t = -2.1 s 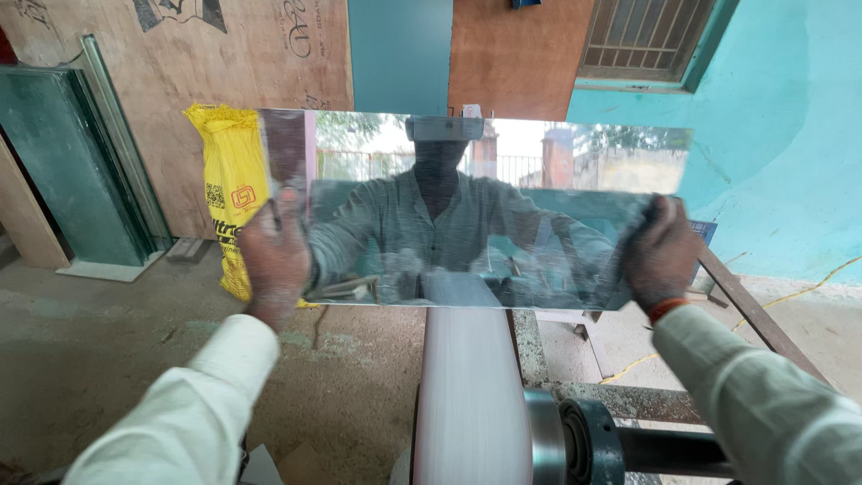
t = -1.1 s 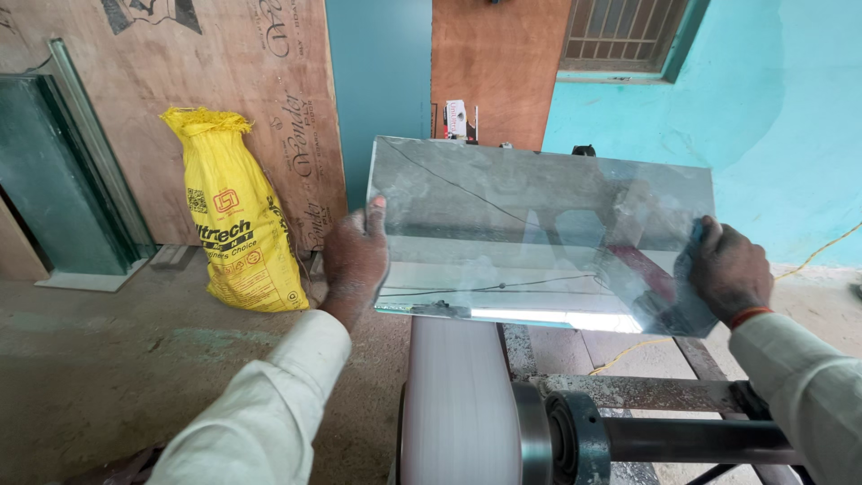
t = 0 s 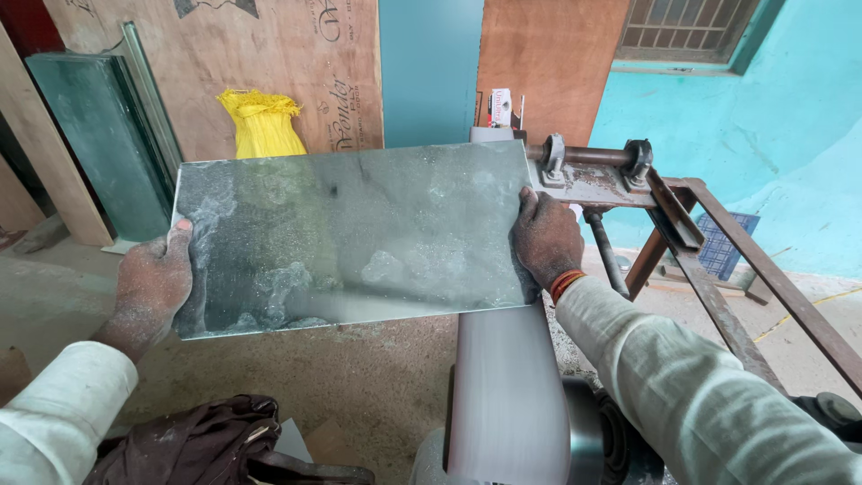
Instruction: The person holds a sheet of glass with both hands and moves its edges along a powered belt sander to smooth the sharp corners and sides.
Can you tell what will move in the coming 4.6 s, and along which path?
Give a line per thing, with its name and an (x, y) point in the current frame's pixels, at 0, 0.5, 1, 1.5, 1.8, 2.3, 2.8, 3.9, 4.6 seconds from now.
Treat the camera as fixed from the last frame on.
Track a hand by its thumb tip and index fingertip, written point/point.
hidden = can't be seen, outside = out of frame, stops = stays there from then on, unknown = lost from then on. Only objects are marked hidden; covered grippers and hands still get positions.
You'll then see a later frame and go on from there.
glass sheet with clipped corners: (357, 238) (469, 251) (618, 248) (599, 238) (471, 229) (354, 127) (425, 106) (451, 127) (454, 178)
left hand: (188, 225)/(183, 247) (313, 226)/(309, 247) (450, 205)/(438, 239) (437, 178)/(418, 219) (304, 177)/(291, 208) (95, 124)/(211, 125) (412, 201)/(415, 192) (445, 225)/(441, 214) (443, 235)/(442, 230)
right hand: (528, 192)/(530, 215) (630, 218)/(630, 251) (810, 234)/(814, 262) (792, 230)/(772, 270) (620, 212)/(630, 237) (553, 161)/(537, 181) (593, 162)/(558, 182) (604, 161)/(622, 187) (589, 179)/(584, 227)

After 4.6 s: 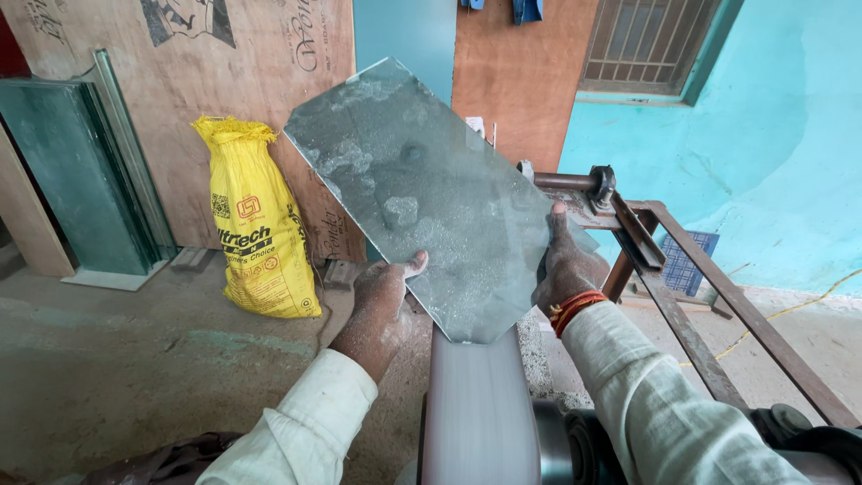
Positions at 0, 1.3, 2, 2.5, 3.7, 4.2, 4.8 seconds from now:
glass sheet with clipped corners: (431, 199) (425, 132) (406, 112) (440, 212) (472, 153) (518, 181) (509, 182)
left hand: (421, 255)/(420, 251) (422, 242)/(418, 237) (419, 242)/(417, 230) (420, 258)/(419, 254) (412, 202)/(419, 207) (455, 210)/(447, 235) (449, 209)/(430, 247)
right hand: (560, 199)/(559, 245) (587, 185)/(584, 203) (598, 174)/(576, 190) (571, 214)/(559, 256) (563, 195)/(560, 225) (560, 203)/(571, 218) (557, 206)/(563, 228)

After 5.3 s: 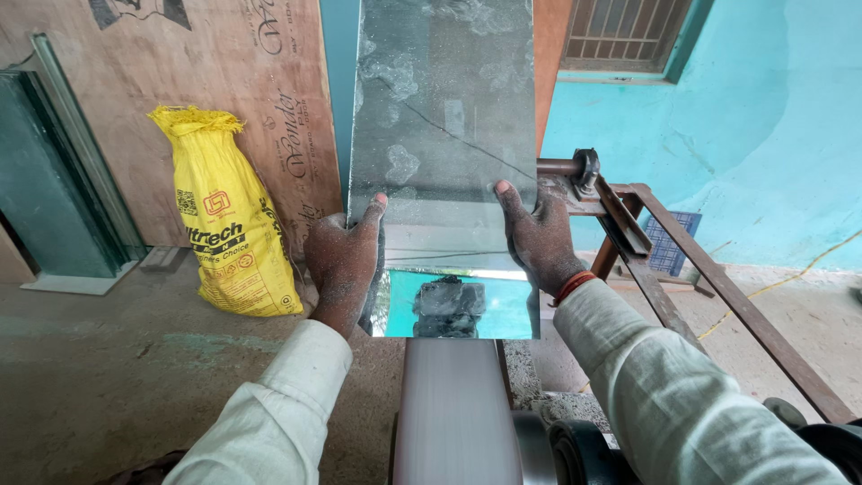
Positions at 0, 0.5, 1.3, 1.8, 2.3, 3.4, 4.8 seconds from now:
glass sheet with clipped corners: (444, 159) (404, 162) (433, 196) (497, 176) (528, 138) (367, 136) (504, 196)
left hand: (384, 202)/(369, 241) (341, 206)/(325, 238) (373, 213)/(360, 245) (437, 204)/(404, 230) (456, 188)/(423, 221) (296, 186)/(280, 227) (448, 207)/(422, 248)
right hand: (500, 182)/(499, 199) (462, 190)/(470, 212) (488, 203)/(491, 228) (551, 195)/(556, 228) (582, 183)/(579, 204) (435, 173)/(445, 207) (560, 206)/(566, 240)

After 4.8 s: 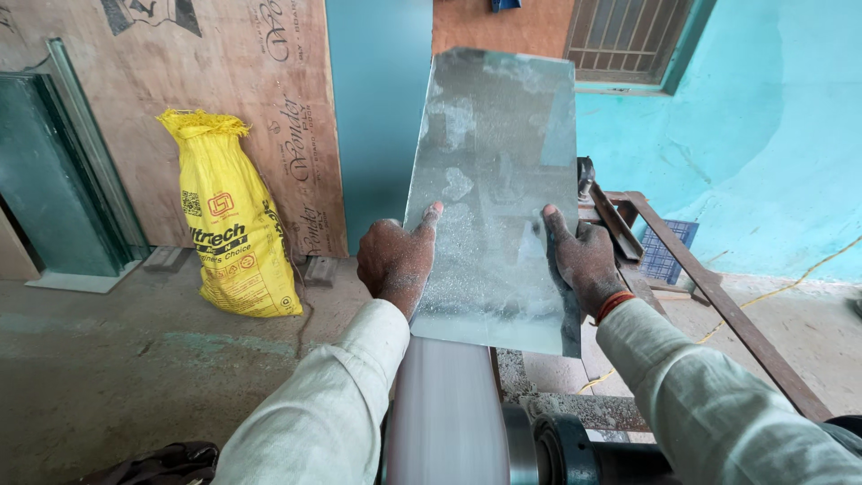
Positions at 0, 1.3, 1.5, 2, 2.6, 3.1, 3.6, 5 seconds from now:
glass sheet with clipped corners: (496, 198) (371, 153) (381, 177) (429, 215) (496, 203) (437, 166) (408, 168) (394, 181)
left hand: (441, 208)/(416, 248) (306, 189)/(281, 236) (316, 202)/(295, 245) (370, 221)/(348, 261) (438, 217)/(412, 252) (376, 206)/(353, 247) (344, 203)/(314, 236) (328, 212)/(304, 255)
right hand: (550, 208)/(556, 242) (435, 181)/(443, 212) (440, 192)/(449, 227) (489, 220)/(490, 242) (555, 215)/(557, 246) (503, 194)/(503, 229) (472, 195)/(468, 227) (460, 199)/(468, 221)

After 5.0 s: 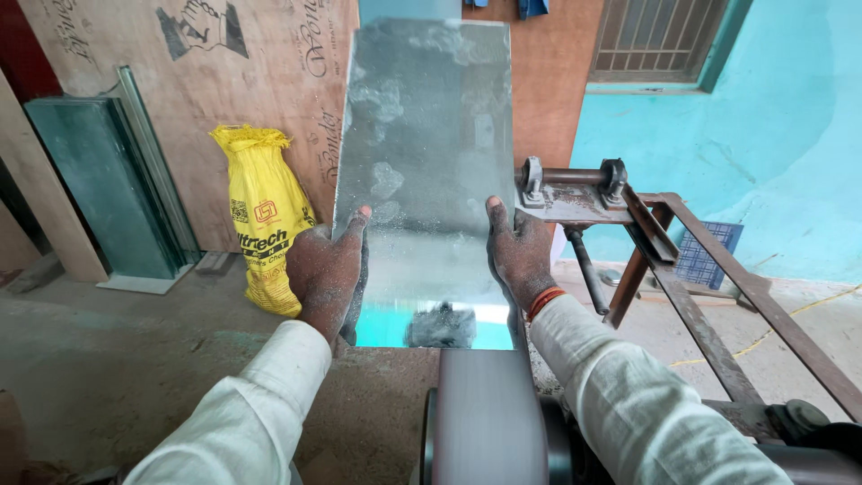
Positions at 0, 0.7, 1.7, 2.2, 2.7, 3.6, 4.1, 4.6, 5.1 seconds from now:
glass sheet with clipped corners: (428, 182) (546, 143) (487, 106) (513, 153) (563, 158) (511, 183) (496, 190) (490, 192) (501, 174)
left hand: (368, 212)/(344, 252) (466, 194)/(453, 221) (290, 158)/(300, 164) (355, 208)/(354, 207) (413, 234)/(413, 252) (406, 227)/(393, 240) (398, 234)/(395, 256) (397, 236)/(393, 256) (391, 231)/(391, 240)
right hand: (492, 200)/(499, 221) (623, 190)/(616, 231) (567, 17)/(632, 15) (623, 2)/outside (605, 167)/(587, 173) (551, 181)/(567, 206) (540, 185)/(569, 219) (537, 181)/(563, 213) (546, 174)/(570, 198)

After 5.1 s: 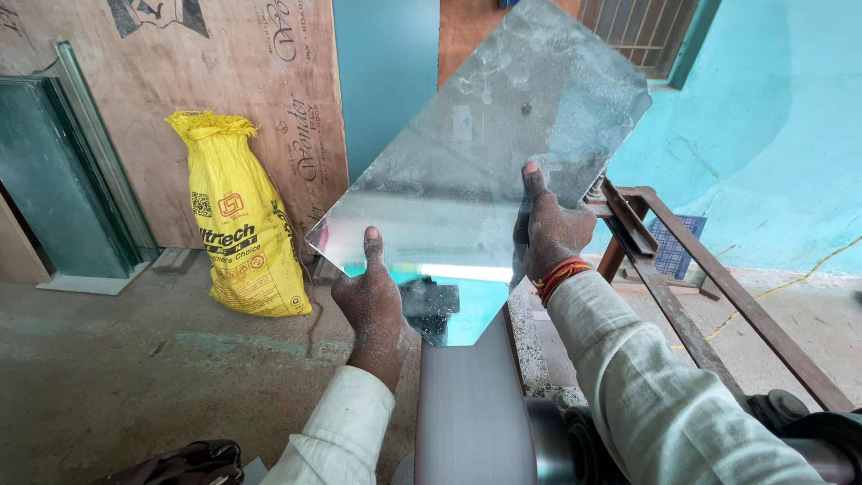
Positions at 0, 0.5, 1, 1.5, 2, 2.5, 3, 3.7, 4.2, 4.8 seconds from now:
glass sheet with clipped corners: (485, 172) (499, 144) (502, 127) (497, 126) (490, 181) (474, 211) (478, 186) (448, 160) (425, 166) (442, 176)
left hand: (371, 232)/(371, 241) (371, 226)/(380, 247) (363, 220)/(371, 244) (354, 221)/(347, 240) (381, 228)/(380, 252) (375, 242)/(376, 269) (373, 233)/(383, 283) (354, 252)/(329, 249) (365, 191)/(350, 208) (390, 193)/(361, 224)
right hand: (531, 173)/(554, 196) (546, 155)/(574, 182) (549, 142)/(576, 171) (544, 141)/(584, 170) (542, 169)/(584, 205) (523, 196)/(537, 233) (529, 175)/(547, 217) (501, 185)/(502, 207) (479, 188)/(489, 214) (504, 190)/(508, 210)

